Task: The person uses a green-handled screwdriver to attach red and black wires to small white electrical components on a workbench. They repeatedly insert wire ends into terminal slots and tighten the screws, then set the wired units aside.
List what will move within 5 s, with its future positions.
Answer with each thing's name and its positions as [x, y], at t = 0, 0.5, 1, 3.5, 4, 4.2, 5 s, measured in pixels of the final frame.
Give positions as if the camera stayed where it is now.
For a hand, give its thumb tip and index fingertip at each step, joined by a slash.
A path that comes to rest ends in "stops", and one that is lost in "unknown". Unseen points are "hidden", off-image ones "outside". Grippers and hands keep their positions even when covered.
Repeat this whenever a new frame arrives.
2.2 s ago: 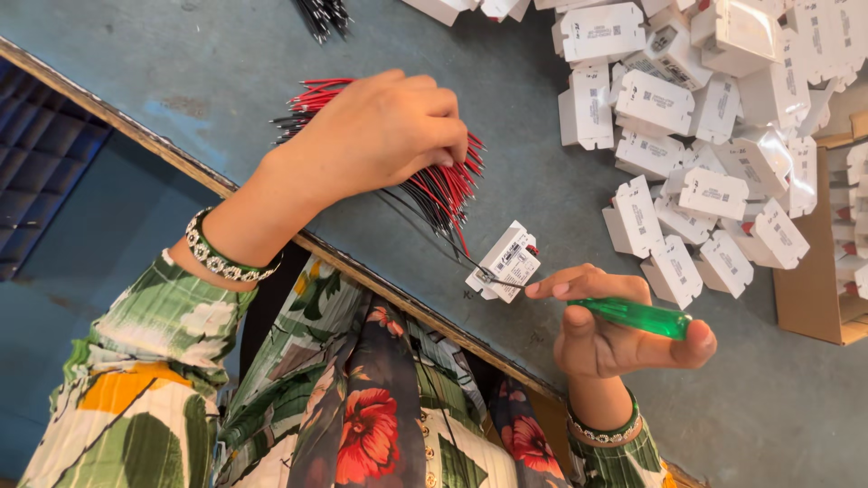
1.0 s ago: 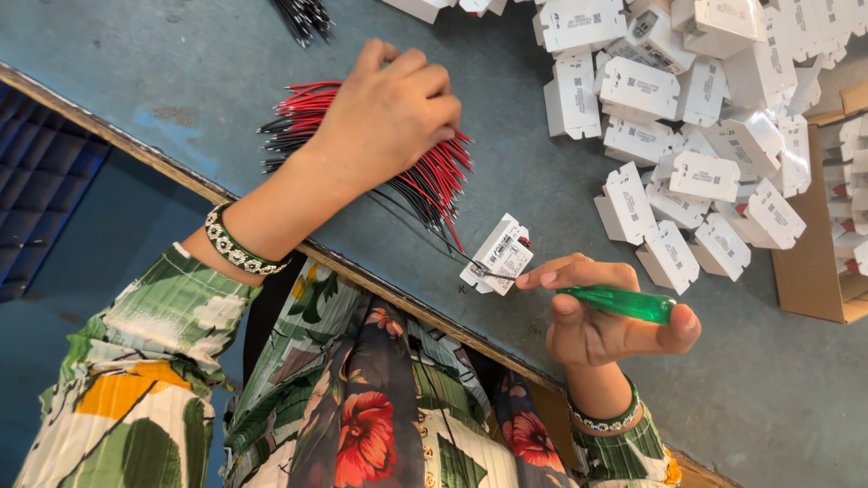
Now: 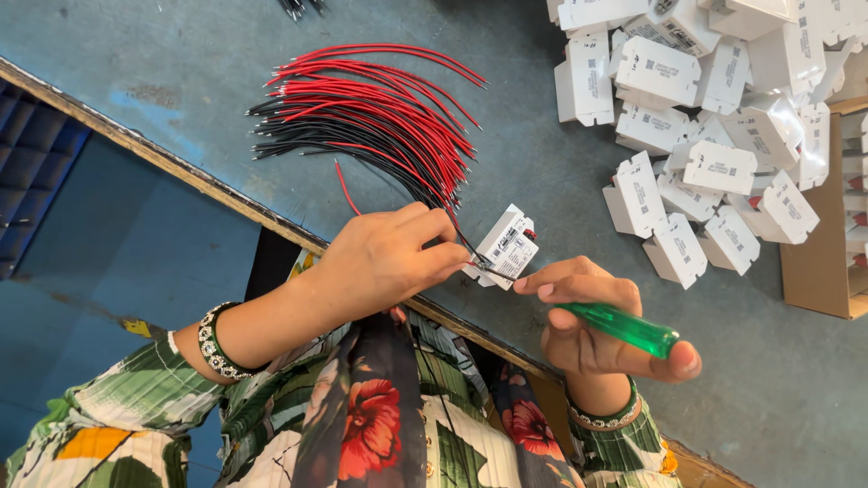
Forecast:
green-handled screwdriver: [580, 310] [485, 315] [484, 314] [618, 240] [596, 225] [585, 232] [615, 247]
small white electrical component: [503, 248] [503, 248] [503, 248] outside outside outside outside
small white electrical component: hidden hidden hidden [414, 6] [414, 6] [414, 6] [462, 101]
red wire: [373, 228] [364, 247] [376, 243] outside outside outside outside
left hand: [456, 272]/[453, 261] [420, 279]/[423, 270] [422, 277]/[420, 269] outside outside outside [472, 101]/[450, 99]
right hand: [588, 334]/[564, 303] [465, 318]/[471, 300] [463, 311]/[473, 297] [609, 235]/[690, 234] [592, 220]/[665, 215] [583, 224]/[657, 218] [610, 241]/[689, 241]

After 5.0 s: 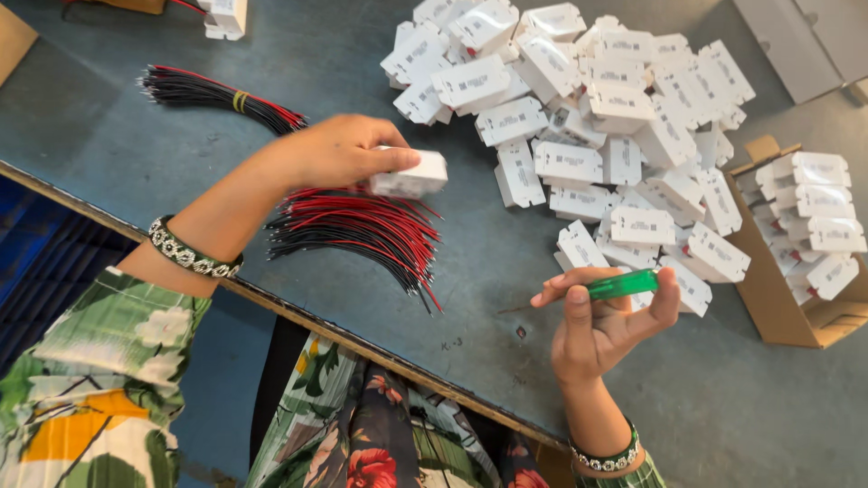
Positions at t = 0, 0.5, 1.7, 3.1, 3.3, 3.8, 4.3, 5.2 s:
green-handled screwdriver: [583, 293] [609, 296] [724, 305] [718, 298] [701, 296] [708, 275] [682, 275] [693, 280]
small white electrical component: [410, 172] [466, 267] [523, 309] stops
small white electrical component: hidden hidden [540, 287] [548, 331] stops
small white electrical component: hidden hidden hidden hidden hidden [489, 201] [518, 297] [524, 291]
small white electrical component: hidden hidden hidden hidden hidden [434, 219] [488, 261] [482, 274]
left hand: [411, 164]/[396, 169] [474, 236]/[461, 272] [546, 259]/[552, 270] [489, 183]/[477, 131] [458, 110]/[452, 22] [472, 203]/[494, 157] [522, 284]/[517, 215] [524, 348]/[533, 274]
right hand: [577, 288]/[661, 274] [609, 288]/[698, 289] [737, 298]/[851, 330] [739, 292]/[822, 318] [725, 290]/[822, 317] [720, 266]/[822, 287] [695, 262]/[795, 284] [712, 269]/[814, 294]

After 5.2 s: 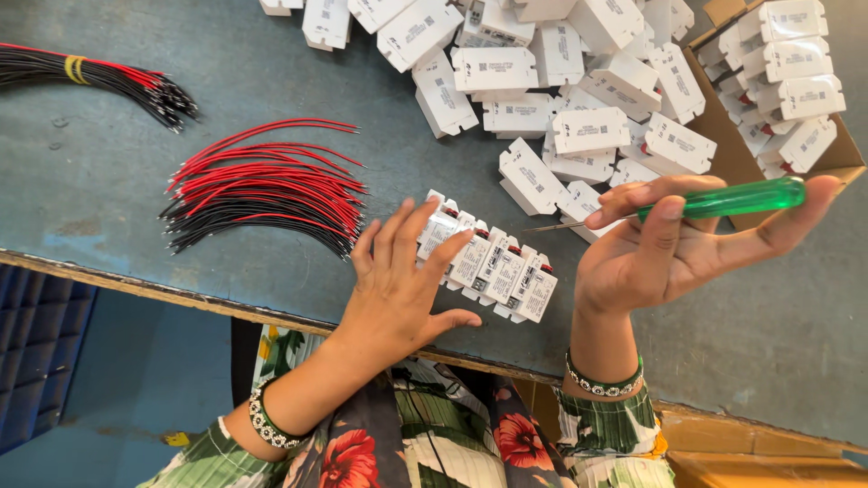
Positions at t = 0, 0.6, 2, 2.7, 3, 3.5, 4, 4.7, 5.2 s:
green-handled screwdriver: [665, 211] [718, 209] [595, 235] [428, 222] [408, 236] [369, 245] [369, 242] [342, 243] [348, 240]
small white electrical component: [503, 272] [482, 256] [432, 255] stops
small white electrical component: [533, 291] [518, 282] [478, 271] stops
small white electrical component: [471, 256] [454, 240] stops
small white electrical component: [439, 230] [418, 221] stops
red wire: hidden hidden hidden [242, 167] [237, 205] [229, 209] [226, 210] [235, 203] [244, 202]
left hand: [481, 321]/[474, 236] [511, 323]/[541, 280] [260, 210]/[245, 160] [298, 184]/[291, 178] [292, 235]/[302, 235] [294, 238]/[292, 236] [297, 242]/[289, 236] [308, 235]/[298, 228] [316, 233]/[301, 225]
right hand: [686, 197]/[820, 205] [767, 204]/[759, 200] [669, 218]/[600, 211] [446, 240]/[527, 170] [426, 257]/[504, 196] [377, 273]/[434, 226] [370, 261]/[436, 220] [346, 255]/[375, 244] [349, 247]/[381, 240]

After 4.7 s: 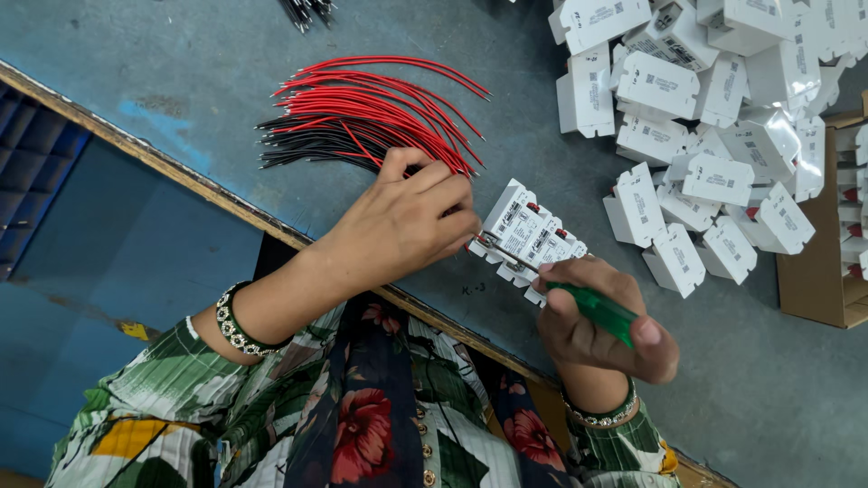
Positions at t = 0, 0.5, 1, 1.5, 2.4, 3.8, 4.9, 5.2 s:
green-handled screwdriver: [564, 291] [569, 289] [637, 300] [646, 327] [613, 332] [621, 322] [746, 360] [739, 386]
red wire: [404, 183] [414, 185] [462, 207] stops
red wire: hidden hidden hidden [458, 214] [431, 255] [443, 250] [450, 245] [450, 245]
left hand: [465, 240]/[463, 232] [474, 240]/[468, 230] [462, 187]/[464, 164] [503, 238]/[502, 224] [505, 288]/[502, 277] [503, 281]/[509, 270] [484, 169]/[483, 157] [492, 139]/[481, 129]
right hand: [548, 298]/[635, 321] [556, 290]/[632, 314] [659, 314]/[755, 313] [663, 326]/[750, 326] [621, 319]/[689, 356] [640, 306]/[703, 339] [833, 364]/outside [816, 395]/outside

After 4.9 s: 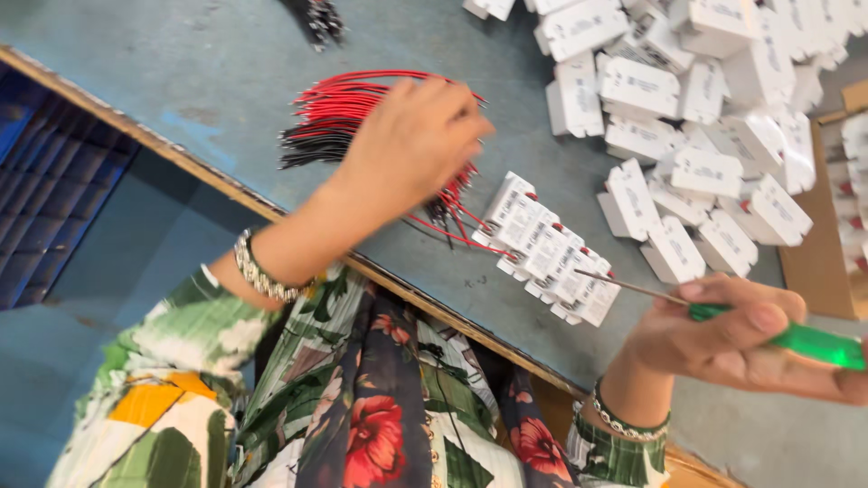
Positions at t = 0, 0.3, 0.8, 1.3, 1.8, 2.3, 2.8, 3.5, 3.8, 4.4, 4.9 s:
green-handled screwdriver: [716, 317] [706, 335] [666, 321] [660, 321] [644, 322] [656, 320] [653, 321] [644, 318] [654, 313] [714, 355] [685, 371]
red wire: hidden [411, 116] [460, 270] [458, 272] [459, 270] [459, 265] [458, 264] [466, 263] [471, 265] [467, 252] [467, 252]
red wire: hidden hidden hidden hidden hidden hidden hidden hidden hidden [409, 90] [494, 304]
left hand: [471, 153]/[469, 142] [481, 133]/[471, 124] [533, 293]/[550, 280] [541, 287]/[547, 274] [538, 283]/[548, 268] [536, 273]/[550, 259] [534, 270]/[549, 257] [536, 270]/[551, 259] [542, 284]/[554, 260] [431, 85]/[431, 85] [543, 331]/[541, 318]
right hand: [787, 308]/outside [769, 332]/[859, 355] [702, 315]/[778, 336] [694, 314]/[767, 338] [647, 304]/[711, 336] [691, 304]/[752, 338] [685, 304]/[742, 339] [658, 300]/[719, 339] [698, 294]/[763, 325] [781, 350]/[863, 379] [741, 363]/[811, 399]

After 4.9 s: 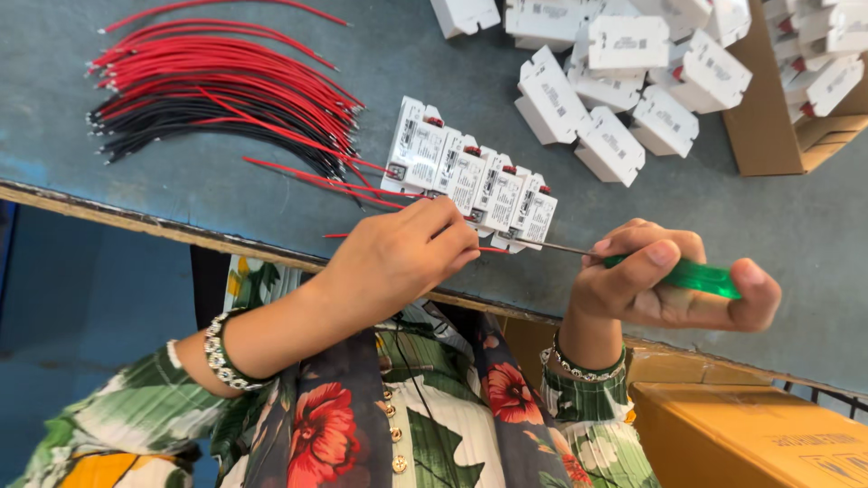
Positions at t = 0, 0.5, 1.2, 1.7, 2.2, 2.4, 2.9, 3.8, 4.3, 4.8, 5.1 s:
green-handled screwdriver: [627, 263] [630, 257] [625, 255] [613, 261] [612, 252] [614, 249] [643, 205] [484, 146] [458, 153] [466, 149] [464, 145]
red wire: [415, 241] [411, 239] [413, 232] [419, 229] [433, 218] [435, 216] [405, 221] stops
black wire: hidden hidden hidden hidden hidden hidden hidden [225, 111] [211, 79] [207, 99] [213, 6]
left hand: [473, 258]/[465, 245] [467, 249]/[462, 238] [473, 240]/[462, 230] [478, 238]/[465, 229] [495, 227]/[488, 216] [498, 227]/[490, 217] [338, 287]/[343, 222] [279, 158]/[275, 129] [269, 128]/[269, 124] [272, 135]/[269, 102] [259, 23]/outside
right hand: [681, 241]/[756, 260] [681, 232]/[756, 254] [672, 231]/[742, 256] [650, 241]/[708, 267] [637, 228]/[694, 260] [639, 230]/[701, 258] [691, 170]/[782, 172] [510, 131]/[612, 108] [478, 136]/[552, 121] [486, 128]/[562, 108] [479, 123]/[558, 107]

